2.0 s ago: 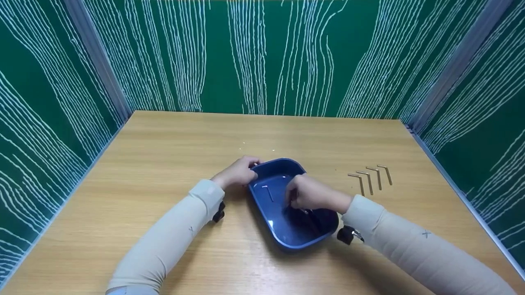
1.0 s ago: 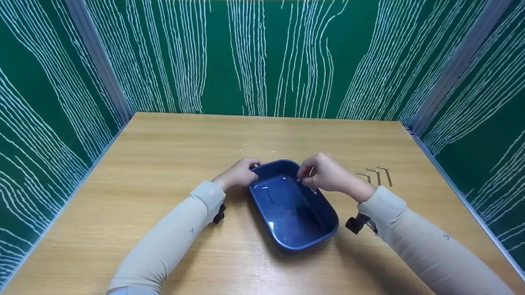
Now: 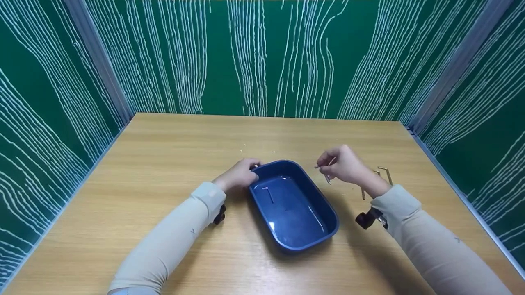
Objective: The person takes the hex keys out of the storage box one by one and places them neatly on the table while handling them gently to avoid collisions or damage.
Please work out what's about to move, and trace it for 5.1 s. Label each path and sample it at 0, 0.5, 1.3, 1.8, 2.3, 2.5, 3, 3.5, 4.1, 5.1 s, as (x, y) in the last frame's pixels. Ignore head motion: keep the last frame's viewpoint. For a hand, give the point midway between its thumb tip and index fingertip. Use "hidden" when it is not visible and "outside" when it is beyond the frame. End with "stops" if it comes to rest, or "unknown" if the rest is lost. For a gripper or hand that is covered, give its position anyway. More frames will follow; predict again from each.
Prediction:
short silver hex key: (326, 174) (332, 172) (344, 173) (349, 179) (351, 187) stops
right hand: (330, 167) (339, 164) (351, 169) (357, 175) (358, 180) (359, 181) (358, 178) (355, 165) (344, 156) (314, 153)

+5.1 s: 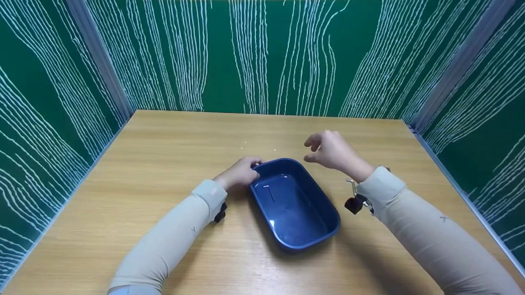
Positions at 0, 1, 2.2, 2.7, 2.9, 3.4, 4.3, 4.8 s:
small thin silver hex key: (270, 192) (270, 192) (270, 190) (269, 193) (269, 194) (269, 195) (275, 184) (279, 172)
right hand: (316, 151) (288, 166) (280, 190) (281, 192) (281, 193) (280, 192) (284, 183) (291, 171)

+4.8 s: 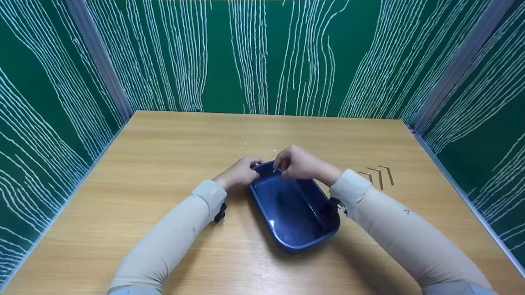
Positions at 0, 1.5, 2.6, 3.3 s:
small thin silver hex key: (279, 172) (323, 160) (340, 182) (344, 185)
right hand: (290, 171) (332, 158) (349, 179) (354, 181)

